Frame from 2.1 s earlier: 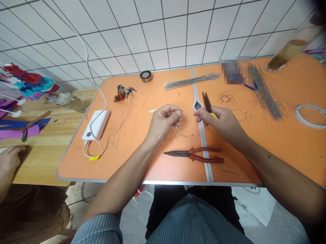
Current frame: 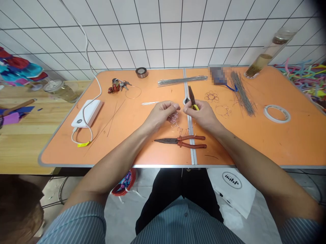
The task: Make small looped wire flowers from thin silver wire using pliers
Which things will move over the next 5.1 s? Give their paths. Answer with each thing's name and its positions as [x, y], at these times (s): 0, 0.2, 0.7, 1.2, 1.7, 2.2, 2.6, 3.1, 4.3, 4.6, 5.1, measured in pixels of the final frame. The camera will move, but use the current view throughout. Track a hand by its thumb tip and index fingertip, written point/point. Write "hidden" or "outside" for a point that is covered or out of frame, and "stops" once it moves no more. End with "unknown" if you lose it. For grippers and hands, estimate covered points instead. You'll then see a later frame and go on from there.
looped silver wire flower: [178, 120] [179, 120] [179, 118] [178, 119] [178, 119] [179, 116] [179, 118] [179, 118] [183, 115] [183, 117] [182, 119]
left hand: [182, 104]/[179, 111] [185, 110]/[179, 113] [181, 112]/[178, 115] [183, 104]/[174, 115] [182, 103]/[174, 113] [178, 100]/[175, 111] [182, 106]/[177, 112] [180, 103]/[175, 110] [179, 105]/[176, 109] [182, 106]/[179, 112] [184, 107]/[177, 118]

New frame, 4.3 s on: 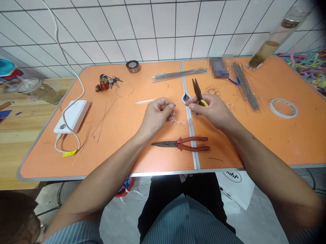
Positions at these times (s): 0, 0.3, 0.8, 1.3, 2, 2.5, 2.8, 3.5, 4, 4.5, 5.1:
yellow-handled needle-nose pliers: [200, 98] [198, 100] [196, 103] [201, 97] [202, 96] [193, 103] [194, 102] [194, 104] [194, 102] [194, 102] [191, 105]
looped silver wire flower: [182, 115] [182, 118] [181, 120] [180, 114] [182, 113] [179, 120] [179, 119] [179, 120] [178, 119] [178, 119] [178, 121]
left hand: [177, 104]/[174, 109] [180, 105]/[177, 112] [184, 106]/[176, 119] [177, 95]/[177, 107] [179, 104]/[176, 105] [180, 107]/[178, 113] [178, 105]/[176, 111] [178, 107]/[177, 112] [177, 105]/[176, 110] [180, 105]/[178, 110] [182, 105]/[179, 111]
right hand: [188, 106]/[188, 106] [188, 107]/[188, 109] [187, 110]/[187, 113] [190, 104]/[189, 105] [190, 103]/[193, 102] [181, 111]/[186, 111] [182, 109]/[185, 109] [184, 110]/[186, 112] [182, 106]/[185, 110] [181, 107]/[187, 111] [181, 113]/[185, 114]

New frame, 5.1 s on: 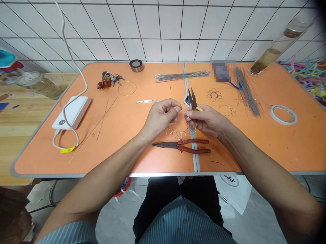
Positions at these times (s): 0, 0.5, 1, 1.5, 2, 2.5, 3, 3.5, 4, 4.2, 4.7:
yellow-handled needle-nose pliers: [195, 107] [201, 101] [203, 100] [198, 104] [195, 107] [195, 107] [196, 106] stops
looped silver wire flower: [180, 123] [179, 114] [179, 114] [180, 122] [180, 124] [179, 125] [178, 125] [178, 124] [176, 122] stops
left hand: [185, 107]/[181, 112] [174, 94]/[176, 103] [175, 104]/[175, 105] [181, 110]/[181, 113] [182, 108]/[180, 113] [183, 108]/[181, 115] [181, 108]/[180, 113] [181, 108]/[180, 113] [179, 100]/[180, 112] [181, 101]/[181, 113] [178, 106]/[180, 111]
right hand: [184, 115]/[188, 115] [188, 106]/[192, 108] [191, 100]/[191, 106] [186, 109]/[189, 112] [184, 113]/[187, 115] [183, 113]/[187, 115] [184, 112]/[186, 113] [186, 112]/[189, 114] stops

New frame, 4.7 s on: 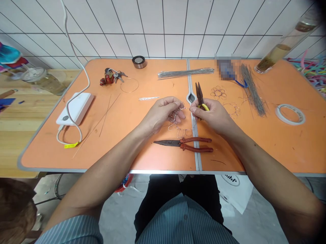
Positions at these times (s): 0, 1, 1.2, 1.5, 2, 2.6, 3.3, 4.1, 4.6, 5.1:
looped silver wire flower: [179, 119] [180, 118] [181, 118] [181, 120] [185, 122] [186, 122] [183, 118] stops
left hand: [181, 103]/[183, 109] [187, 100]/[182, 108] [187, 100]/[182, 108] [188, 103]/[183, 110] [189, 105]/[186, 111] [190, 105]/[185, 113] [188, 111]/[184, 112] [186, 110]/[185, 112] stops

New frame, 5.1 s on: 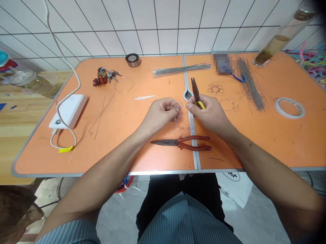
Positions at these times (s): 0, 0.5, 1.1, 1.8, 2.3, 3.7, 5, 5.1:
yellow-handled needle-nose pliers: [198, 100] [195, 102] [197, 104] [186, 114] stops
looped silver wire flower: [179, 117] [178, 119] [176, 111] [175, 108] stops
left hand: [181, 110]/[180, 111] [183, 110]/[181, 115] [174, 100]/[173, 103] [175, 99]/[175, 101] [175, 100]/[175, 102] [176, 97]/[174, 101] stops
right hand: [187, 106]/[190, 109] [186, 109]/[187, 111] [191, 97]/[191, 112] [177, 109]/[181, 124] stops

